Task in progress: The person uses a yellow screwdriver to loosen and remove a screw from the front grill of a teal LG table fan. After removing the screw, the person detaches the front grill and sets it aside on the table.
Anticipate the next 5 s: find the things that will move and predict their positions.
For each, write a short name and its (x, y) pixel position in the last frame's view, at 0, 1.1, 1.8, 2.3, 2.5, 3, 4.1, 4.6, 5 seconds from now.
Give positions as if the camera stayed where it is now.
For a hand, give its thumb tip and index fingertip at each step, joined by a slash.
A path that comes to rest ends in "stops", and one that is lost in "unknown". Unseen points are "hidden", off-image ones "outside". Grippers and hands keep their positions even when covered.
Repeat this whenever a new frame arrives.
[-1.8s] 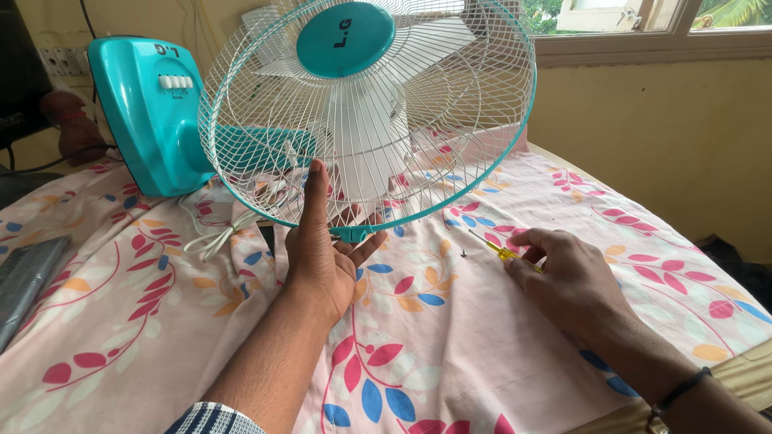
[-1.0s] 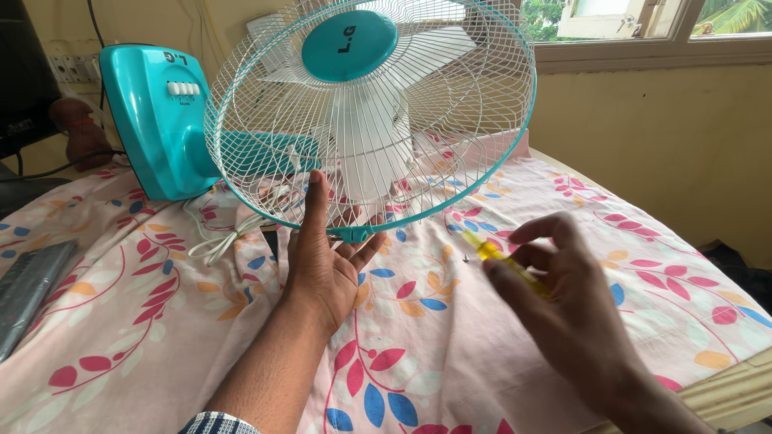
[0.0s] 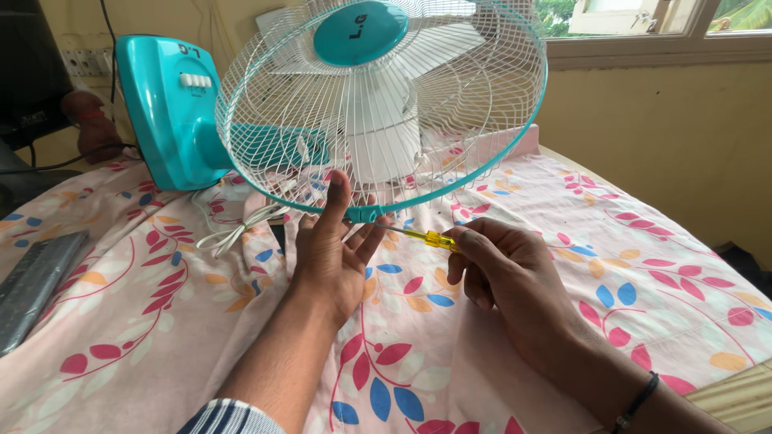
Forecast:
yellow screwdriver: (437, 240) (443, 235) (432, 237) (434, 236) (436, 237) (439, 228) (444, 228) (436, 228) (438, 217)
left hand: (340, 178)/(346, 188) (338, 183)/(357, 191) (333, 187)/(352, 192) (334, 188)/(357, 194) (335, 190)/(360, 196) (353, 196)/(357, 198) (352, 210)/(351, 209) (355, 210)/(358, 205) (357, 209)/(363, 201)
right hand: (464, 230)/(441, 246) (467, 216)/(454, 244) (452, 233)/(435, 242) (453, 223)/(436, 240) (453, 221)/(434, 243) (455, 215)/(446, 244) (467, 215)/(453, 232) (461, 221)/(448, 237) (457, 217)/(438, 215)

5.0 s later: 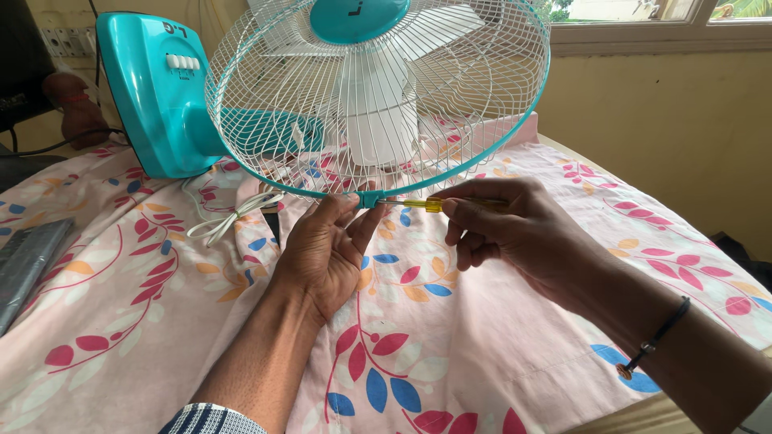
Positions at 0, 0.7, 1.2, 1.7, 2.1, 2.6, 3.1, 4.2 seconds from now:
yellow screwdriver: (435, 206) (432, 207) (438, 205) (440, 204) (441, 204) (439, 211) (438, 205) (412, 216)
left hand: (352, 198)/(358, 190) (338, 182)/(349, 180) (345, 182)/(349, 193) (332, 180)/(341, 195) (352, 190)/(348, 191) (347, 188)/(347, 191) (347, 190)/(347, 191) (318, 183)/(327, 186)
right hand: (455, 206)/(435, 205) (456, 199)/(441, 221) (459, 200)/(455, 205) (474, 193)/(456, 207) (484, 189)/(462, 214) (460, 201)/(460, 224) (457, 209)/(442, 204) (442, 214)/(426, 228)

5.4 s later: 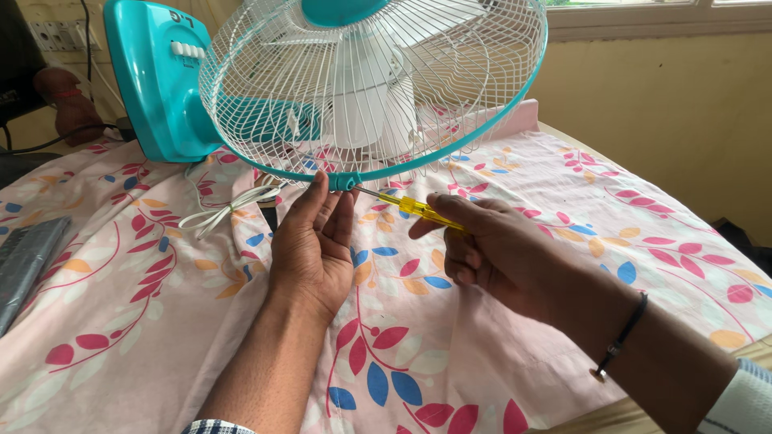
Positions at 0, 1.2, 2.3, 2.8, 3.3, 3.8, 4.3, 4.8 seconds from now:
yellow screwdriver: (415, 207) (413, 206) (420, 184) (400, 190) (396, 206) (396, 179) (389, 177) (389, 183)
teal table fan with white grill: (335, 80) (334, 83) (345, 64) (335, 73) (335, 82) (334, 74) stops
left hand: (320, 177)/(328, 181) (315, 175)/(321, 177) (312, 128)/(325, 137) (277, 158)/(279, 172) (285, 167)/(261, 184) (290, 142)/(265, 158) (291, 144)/(268, 159) (279, 148)/(290, 162)
right hand: (438, 195)/(418, 231) (431, 212)/(436, 215) (442, 189)/(425, 196) (422, 188)/(409, 186) (420, 201)/(403, 203) (416, 181)/(402, 181) (412, 172)/(395, 189) (424, 173)/(406, 186)

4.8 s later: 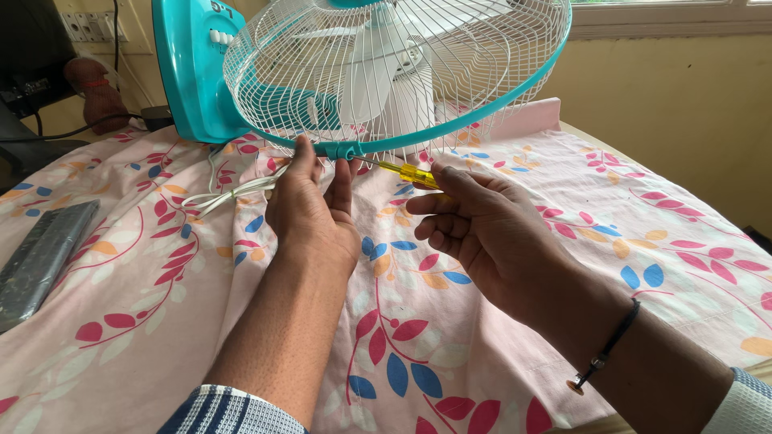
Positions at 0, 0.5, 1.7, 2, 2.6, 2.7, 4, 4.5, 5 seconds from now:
yellow screwdriver: (414, 175) (419, 181) (423, 178) (425, 167) (431, 171) (431, 172) (441, 177) (442, 163) (445, 167)
left hand: (305, 138)/(313, 153) (322, 151)/(330, 162) (334, 152)/(343, 164) (336, 154)/(343, 160) (338, 157)/(343, 160) (337, 158)/(343, 163) (350, 156)/(355, 160) (354, 162)/(357, 165) (354, 162)/(357, 169)
right hand: (450, 166)/(431, 179) (454, 166)/(434, 189) (455, 164)/(433, 196) (449, 145)/(438, 177) (446, 177)/(432, 161) (443, 185)/(434, 167) (439, 190)/(447, 181) (451, 168)/(446, 151) (443, 181)/(456, 142)

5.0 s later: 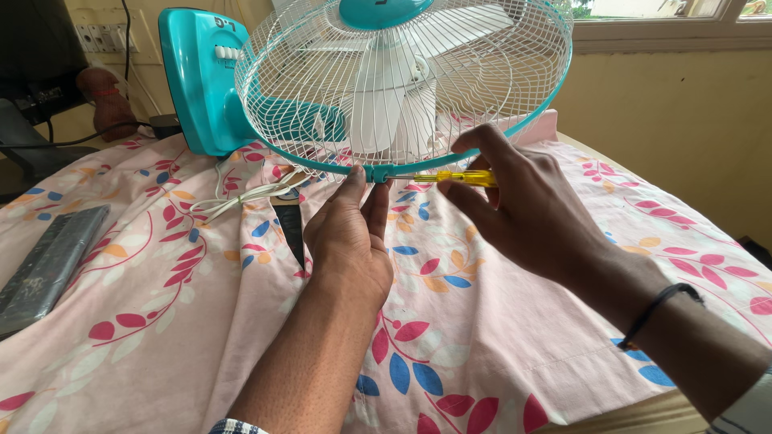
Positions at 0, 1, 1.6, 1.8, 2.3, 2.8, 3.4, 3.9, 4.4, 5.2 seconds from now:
left hand: (360, 171)/(362, 178) (361, 172)/(363, 176) (361, 175)/(362, 177) (365, 178)/(365, 183) (342, 172)/(355, 174) (349, 171)/(361, 171) (352, 171)/(359, 175) stops
right hand: (446, 190)/(460, 153) (456, 186)/(469, 176) (461, 189)/(458, 170) (459, 182)/(461, 166) (474, 190)/(474, 194) (467, 195)/(468, 172) (468, 185)/(465, 179) (468, 188)/(473, 172) (463, 198)/(459, 177) (469, 183)/(467, 184)

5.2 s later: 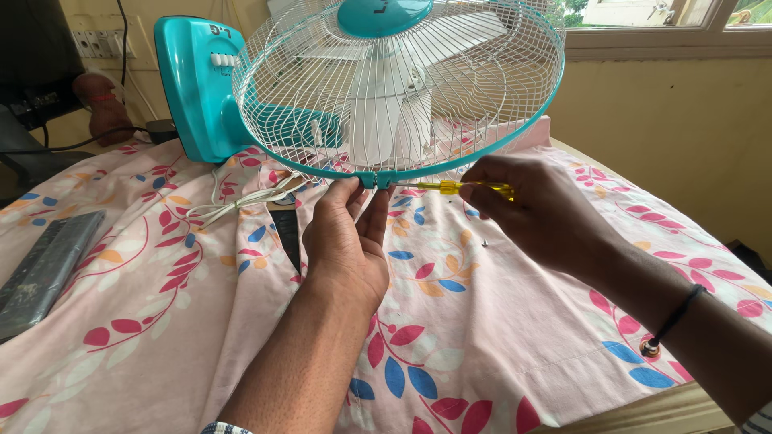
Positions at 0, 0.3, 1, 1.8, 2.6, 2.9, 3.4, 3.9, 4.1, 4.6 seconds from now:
right hand: (464, 189)/(462, 190) (460, 199)/(463, 181) (459, 192)/(465, 199) (467, 193)/(468, 204) (463, 187)/(470, 202) (459, 191)/(458, 173) (461, 190)/(468, 207) (462, 188)/(464, 183) (462, 181)/(472, 207) (460, 185)/(462, 179)

